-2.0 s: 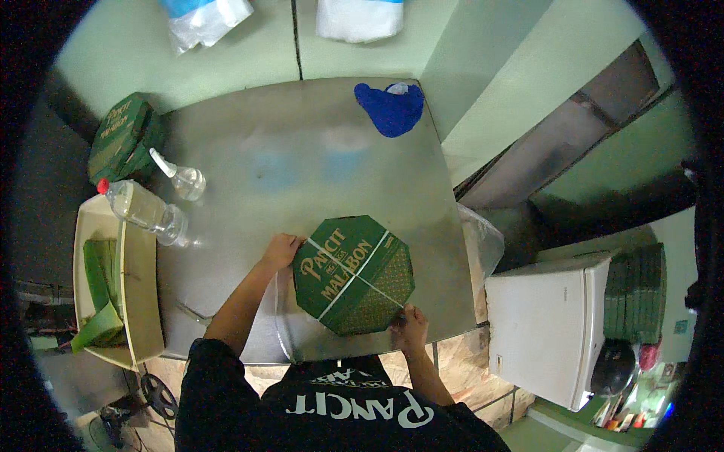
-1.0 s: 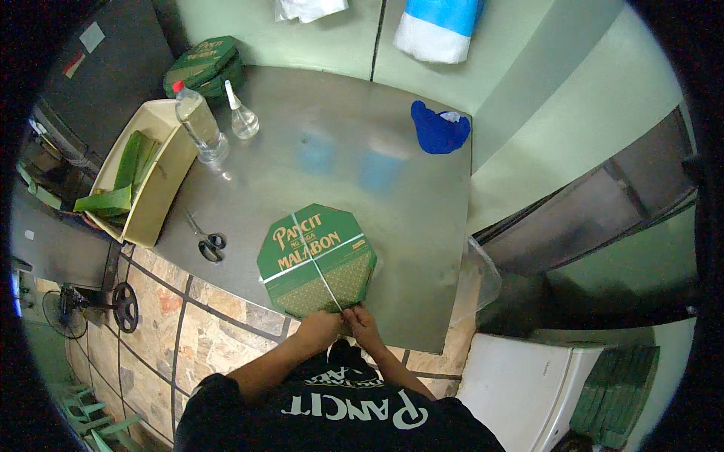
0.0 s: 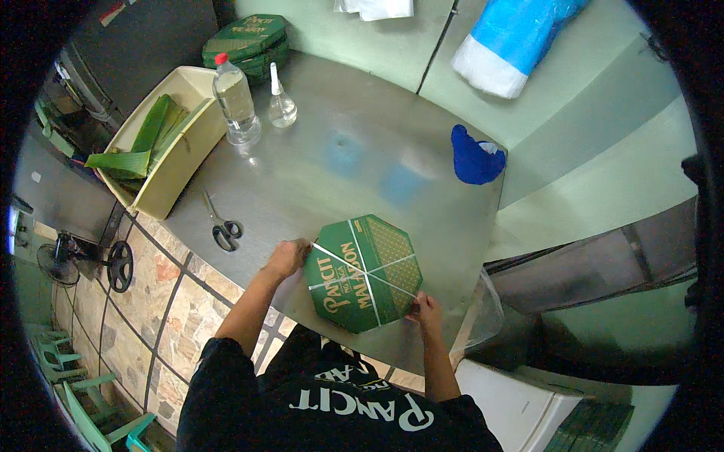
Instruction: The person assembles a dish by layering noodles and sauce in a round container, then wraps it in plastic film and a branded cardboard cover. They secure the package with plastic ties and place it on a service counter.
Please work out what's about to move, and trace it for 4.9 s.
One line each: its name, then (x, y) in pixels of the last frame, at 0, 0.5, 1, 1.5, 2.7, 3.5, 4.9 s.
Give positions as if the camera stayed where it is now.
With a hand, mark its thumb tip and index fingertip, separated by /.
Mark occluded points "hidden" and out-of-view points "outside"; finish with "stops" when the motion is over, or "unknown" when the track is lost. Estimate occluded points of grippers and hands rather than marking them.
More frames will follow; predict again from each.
green octagonal Pancit Malabon box: (363, 273) (331, 243) (310, 259) (331, 249) (310, 247) (306, 266) (335, 263)
white plastic tie string: (366, 273) (334, 229) (308, 259) (332, 246) (312, 233) (307, 266) (335, 264)
left hand: (308, 249)/(307, 249) (326, 270)/(333, 272) (338, 320)/(331, 319) (273, 242)/(269, 243) (303, 258)/(314, 255) (341, 301)/(341, 309) (277, 227)/(280, 236)
right hand: (419, 292)/(414, 301) (379, 280)/(367, 283) (343, 315)/(341, 315) (378, 282)/(374, 294) (365, 277)/(354, 279) (354, 309)/(352, 313) (402, 267)/(398, 267)

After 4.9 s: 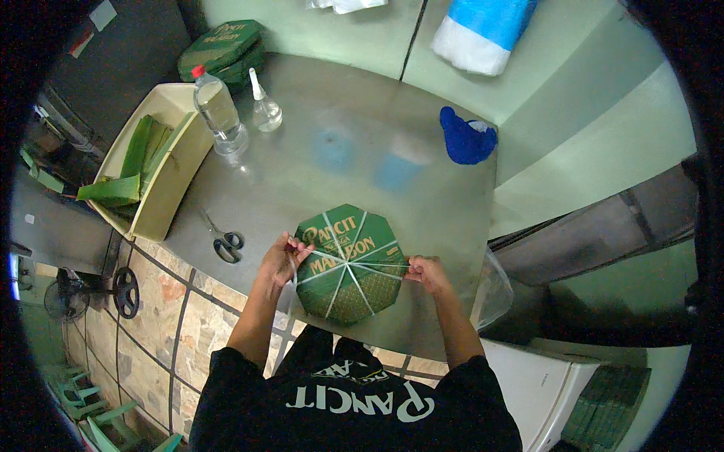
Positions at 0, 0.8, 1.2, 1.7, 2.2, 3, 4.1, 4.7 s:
left hand: (285, 231)/(290, 241) (331, 290)/(348, 271) (333, 293)/(346, 274) (341, 308)/(351, 293) (348, 273)/(346, 267) (345, 259)/(349, 253) (346, 247)/(338, 244) (204, 203)/(211, 207)
right hand: (413, 261)/(409, 261) (442, 225)/(437, 226) (353, 291)/(354, 278) (352, 282)/(360, 279) (355, 265)/(354, 269) (350, 261)/(347, 265) (355, 278)/(356, 279) (262, 259)/(263, 252)

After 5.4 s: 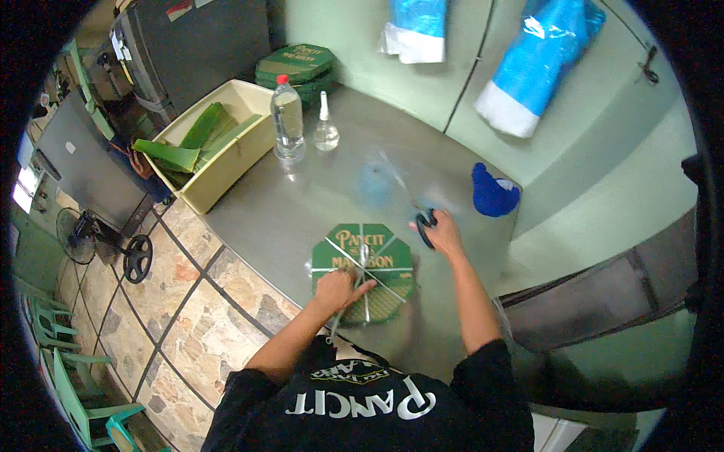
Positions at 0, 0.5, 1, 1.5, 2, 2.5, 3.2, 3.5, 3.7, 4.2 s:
green octagonal Pancit Malabon box: (362, 271) (362, 271) (362, 271) (362, 271) (362, 271) (362, 271) (381, 274) (302, 291) (218, 285) (129, 309)
white plastic tie string: (362, 267) (349, 252) (344, 253) (344, 253) (344, 253) (344, 253) (399, 260) (317, 270) (232, 267) (137, 298)
black-handled scissors: (416, 210) (396, 281) (389, 270) (471, 297) (471, 297) (471, 297) (471, 297) (471, 297) hidden hidden
left hand: (358, 282)/(347, 283) (349, 223)/(340, 229) (360, 204)/(353, 215) (393, 338)/(394, 345) (398, 374)/(396, 378) (351, 364)/(350, 357) outside (249, 439)/(258, 445) (197, 379)/(196, 375) (255, 438)/(260, 437)
right hand: (415, 225)/(432, 222) (395, 290)/(412, 270) (392, 279)/(403, 270) (430, 317)/(433, 304) (432, 381)/(427, 375) (421, 346)/(420, 345) (401, 237)/(401, 245) (319, 245)/(330, 247) (237, 249)/(247, 247) (139, 291)/(147, 291)

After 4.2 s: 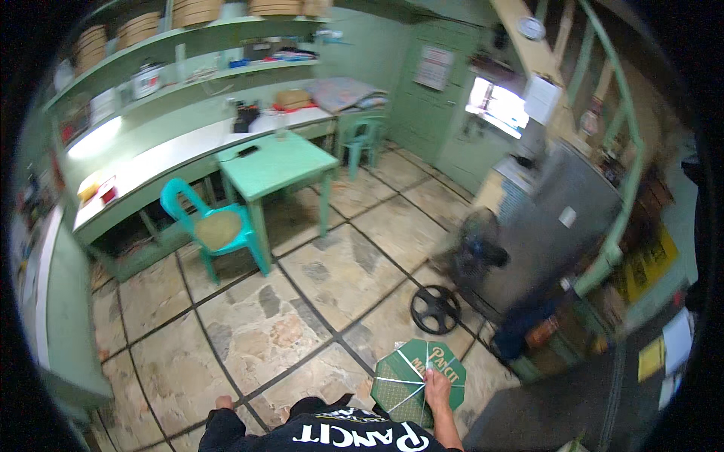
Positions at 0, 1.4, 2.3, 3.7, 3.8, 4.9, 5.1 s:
green octagonal Pancit Malabon box: (417, 383) (452, 189) (500, 182) (506, 140) (505, 141) (501, 147) (501, 148)
white plastic tie string: (425, 382) (457, 187) (504, 179) (509, 129) stops
left hand: (231, 399)/(232, 403) (343, 242)/(342, 248) (433, 201)/(431, 205) (448, 182)/(446, 185) (465, 171)/(464, 174) (488, 137)/(485, 139) (486, 138)/(487, 141)
right hand: (429, 372)/(427, 379) (460, 200)/(457, 209) (508, 192)/(506, 199) (507, 138)/(507, 142) (504, 138)/(504, 142) (514, 157)/(517, 159) (515, 158)/(516, 160)

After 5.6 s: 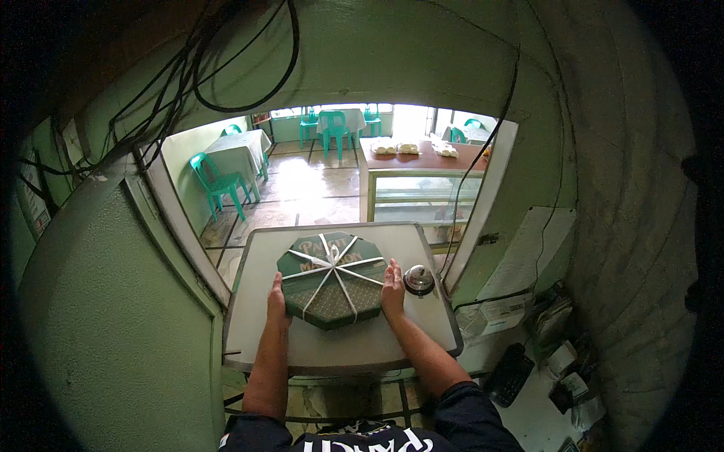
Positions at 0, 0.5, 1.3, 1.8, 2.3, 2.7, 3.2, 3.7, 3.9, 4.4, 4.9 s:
green octagonal Pancit Malabon box: (333, 279) (342, 278) (356, 275) (356, 275) (356, 275) (356, 275) (356, 275) (356, 275) (356, 275) (356, 275) hidden
left hand: (277, 273)/(291, 271) (288, 272)/(277, 266) (272, 270)/(259, 263) (276, 268)/(262, 259) (293, 252)/(272, 234) (468, 396)/(474, 376) outside outside outside outside outside/(394, 449)

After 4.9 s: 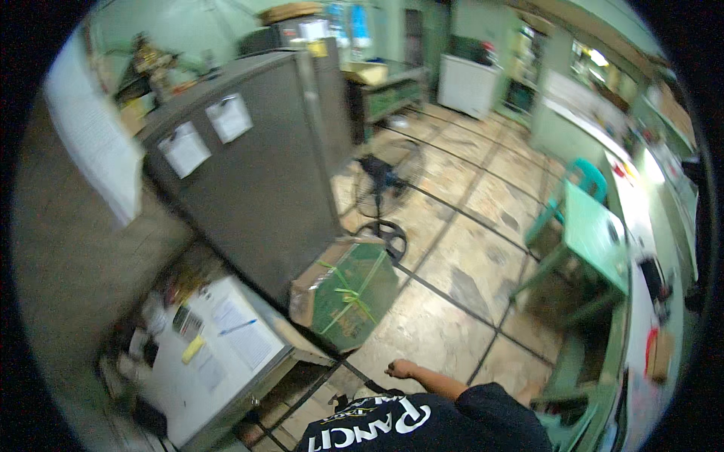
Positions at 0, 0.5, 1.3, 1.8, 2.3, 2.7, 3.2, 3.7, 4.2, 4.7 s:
red ice cream tub: (621, 172) (621, 172) (621, 172) (621, 172) (621, 172) (621, 172) (621, 172) (621, 172) (593, 197) (594, 192)
left hand: (327, 416)/(328, 419) (344, 319)/(344, 322) (387, 252)/(386, 256) (455, 189)/(454, 195) (412, 189)/(411, 193) (445, 172)/(444, 175) (515, 155)/(515, 157) (558, 170)/(554, 172) (590, 190)/(589, 195) (595, 185)/(593, 192)
right hand: (385, 373)/(393, 374) (465, 381)/(466, 387) (469, 298)/(468, 304) (469, 254)/(471, 263) (498, 218)/(496, 220) (507, 203)/(507, 208) (521, 190)/(521, 192) (590, 190)/(589, 193) (594, 199)/(594, 205) (590, 193)/(588, 197)

